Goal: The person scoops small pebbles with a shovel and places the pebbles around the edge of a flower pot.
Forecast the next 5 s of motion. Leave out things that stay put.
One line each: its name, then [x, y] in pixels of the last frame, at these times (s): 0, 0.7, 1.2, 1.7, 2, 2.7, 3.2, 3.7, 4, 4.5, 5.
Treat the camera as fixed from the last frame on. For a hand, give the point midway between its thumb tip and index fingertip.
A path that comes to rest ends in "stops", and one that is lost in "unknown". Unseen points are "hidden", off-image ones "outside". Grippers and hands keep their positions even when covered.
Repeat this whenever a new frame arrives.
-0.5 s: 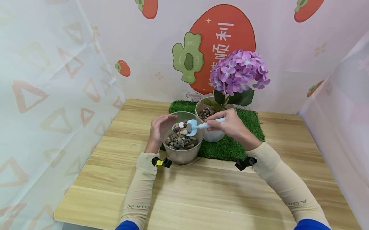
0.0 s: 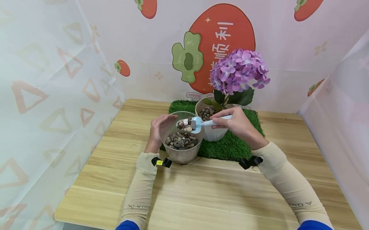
light blue garden shovel: [202, 123] [215, 117] [224, 117] [230, 117] [231, 117] [233, 115] [234, 113] [235, 112] [237, 111] [249, 114] [272, 116]
scoopful of small pebbles: [186, 125] [198, 117] [206, 115] [214, 117] [215, 117] hidden hidden hidden hidden hidden hidden
right hand: [209, 119] [223, 113] [232, 113] [238, 115] [239, 114] [240, 114] [240, 114] [242, 113] [243, 115] [259, 114] [282, 119]

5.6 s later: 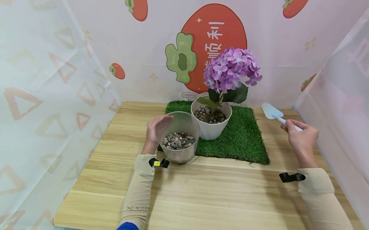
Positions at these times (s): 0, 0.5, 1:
light blue garden shovel: [279, 118] [280, 128] [279, 134]
right hand: [286, 119] [285, 128] [283, 134]

